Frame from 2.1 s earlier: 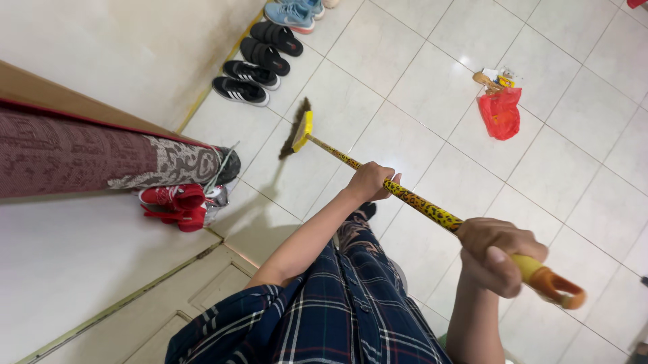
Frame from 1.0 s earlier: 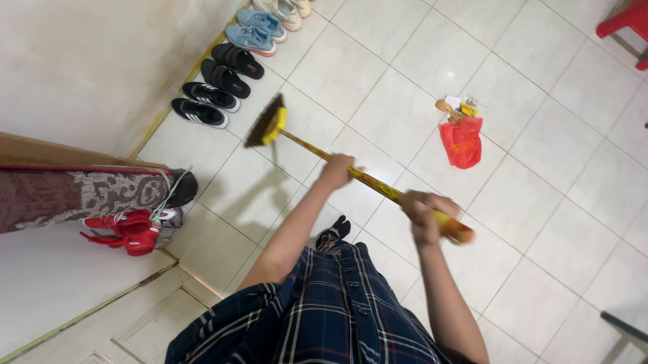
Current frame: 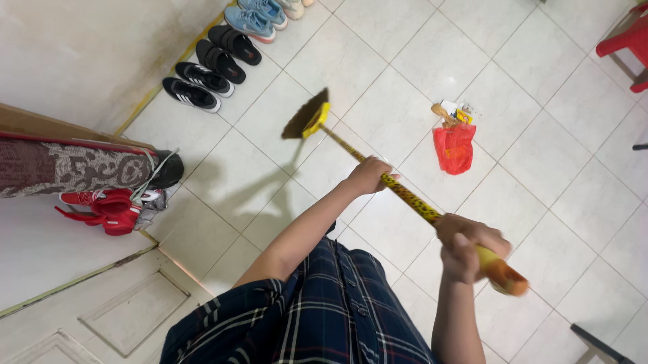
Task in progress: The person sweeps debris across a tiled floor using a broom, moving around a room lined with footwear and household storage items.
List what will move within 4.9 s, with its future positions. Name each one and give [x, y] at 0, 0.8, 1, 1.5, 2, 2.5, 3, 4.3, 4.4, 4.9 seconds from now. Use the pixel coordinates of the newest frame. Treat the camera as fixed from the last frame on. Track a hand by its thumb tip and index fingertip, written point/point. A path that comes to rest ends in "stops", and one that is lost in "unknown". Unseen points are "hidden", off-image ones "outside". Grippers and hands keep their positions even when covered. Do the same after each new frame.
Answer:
yellow leopard-print broom: [389, 181] [307, 244] [325, 263] [296, 281] [289, 298] [238, 291] [272, 304] [481, 240] [463, 224] [513, 222]
left hand: [396, 178]/[382, 182] [318, 221]/[306, 230] [343, 235]/[327, 242] [310, 244]/[303, 257] [315, 260]/[299, 272] [260, 259]/[251, 263] [294, 256]/[286, 269] [473, 217]/[446, 221] [449, 211]/[432, 206] [497, 214]/[467, 211]
right hand: [462, 240]/[467, 254] [372, 290]/[379, 302] [385, 354]/[392, 362] outside outside [273, 346]/[297, 343] outside [636, 336]/[624, 341] [586, 292]/[584, 302] outside

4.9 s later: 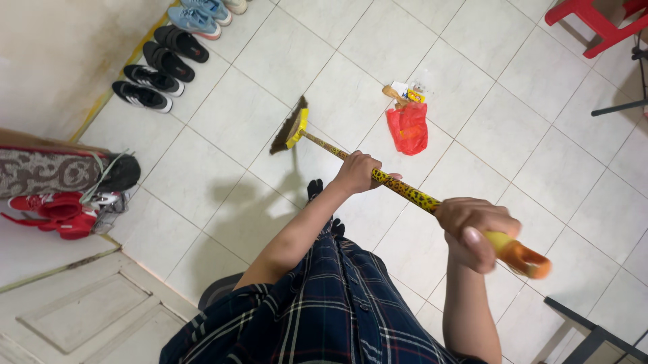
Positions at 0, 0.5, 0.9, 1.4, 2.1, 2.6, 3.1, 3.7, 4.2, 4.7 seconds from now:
yellow leopard-print broom: [382, 177] [346, 116] [408, 118] [385, 101] [473, 91] [541, 116] [469, 107] [515, 120] [421, 165] [463, 199]
left hand: [393, 176]/[367, 177] [352, 116]/[336, 124] [419, 132]/[392, 136] [385, 108]/[370, 110] [449, 97]/[436, 96] [525, 123]/[492, 129] [444, 112]/[433, 113] [505, 117]/[480, 132] [411, 157]/[397, 173] [451, 179]/[438, 191]
right hand: [471, 232]/[476, 243] [399, 129]/[410, 148] [511, 152]/[512, 167] [447, 115]/[451, 131] [584, 111]/[579, 128] outside [586, 113]/[576, 129] outside [523, 149]/[520, 165] [603, 237]/[599, 247]

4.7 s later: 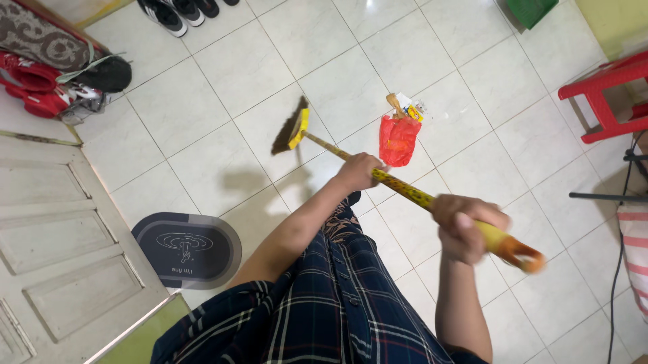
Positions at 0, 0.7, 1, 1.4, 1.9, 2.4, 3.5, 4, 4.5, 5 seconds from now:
yellow leopard-print broom: [381, 176] [315, 184] [337, 172] [429, 150] [525, 138] [477, 144] [533, 96] [469, 72] [510, 62] [487, 95]
left hand: [388, 168]/[373, 177] [317, 175]/[312, 181] [336, 161]/[328, 171] [413, 153]/[410, 152] [497, 138]/[492, 140] [462, 141]/[445, 148] [511, 119]/[485, 119] [451, 94]/[442, 88] [489, 84]/[484, 83] [460, 116]/[456, 115]
right hand: [464, 218]/[463, 234] [374, 196]/[380, 210] [399, 191]/[405, 203] [528, 164]/[523, 181] outside [587, 157]/[583, 173] outside [538, 78]/[521, 100] [615, 80]/[591, 103] [578, 107]/[556, 122]

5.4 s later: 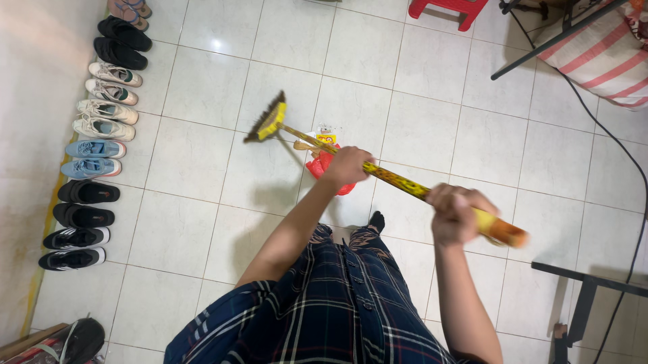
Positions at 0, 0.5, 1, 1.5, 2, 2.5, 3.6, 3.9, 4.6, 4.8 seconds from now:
yellow leopard-print broom: [372, 169] [411, 171] [410, 145] [450, 144] [397, 202] [444, 233] [481, 121] [446, 119] [474, 88] [452, 100]
left hand: [367, 170]/[370, 167] [399, 175]/[396, 176] [394, 140]/[389, 148] [440, 133]/[431, 150] [383, 192]/[382, 196] [423, 199]/[418, 211] [445, 115]/[439, 131] [421, 117]/[412, 130] [450, 92]/[437, 103] [433, 104]/[420, 107]
right hand: [460, 198]/[461, 219] [513, 184]/[514, 201] [520, 119]/[525, 134] [588, 113]/[592, 123] [496, 176]/[505, 181] [581, 272]/[590, 268] [642, 66]/[633, 76] [543, 78]/[553, 85] [608, 44]/[607, 57] [546, 72]/[550, 84]

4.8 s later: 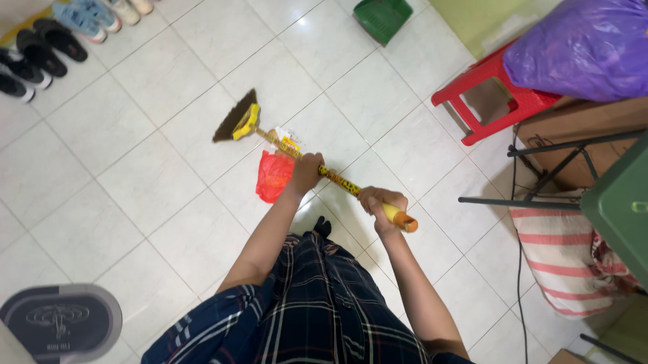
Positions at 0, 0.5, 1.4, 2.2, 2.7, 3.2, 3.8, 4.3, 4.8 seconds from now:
yellow leopard-print broom: [325, 172] [340, 182] [204, 223] [231, 160] [296, 158] [311, 155] [314, 158] [285, 181] [185, 206]
left hand: [334, 169]/[322, 164] [344, 187]/[343, 172] [219, 269]/[202, 260] [131, 303]/[171, 244] [221, 207]/[248, 201] [196, 180]/[233, 187] [181, 188]/[231, 190] [178, 196]/[215, 206] outside/[48, 242]
right hand: [375, 198]/[377, 212] [390, 207]/[384, 223] [203, 222]/[210, 217] [246, 159]/[248, 150] [290, 161]/[301, 159] [312, 167]/[313, 164] [307, 161]/[314, 169] [292, 188]/[292, 183] [212, 194]/[217, 198]

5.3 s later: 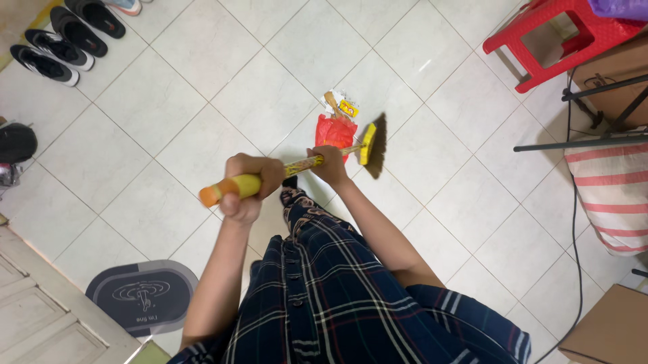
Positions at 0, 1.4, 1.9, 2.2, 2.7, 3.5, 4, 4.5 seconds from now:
yellow leopard-print broom: [312, 161] [259, 27] [215, 9] outside outside [273, 26] [318, 68] [315, 36]
left hand: [227, 201]/[257, 195] outside outside outside outside outside outside/[249, 3] outside
right hand: [307, 152]/[316, 160] [278, 54]/[280, 66] [253, 43]/[252, 60] [254, 42]/[254, 54] [256, 33]/[256, 48] [285, 52]/[290, 71] [320, 89]/[326, 95] [320, 64]/[323, 77]

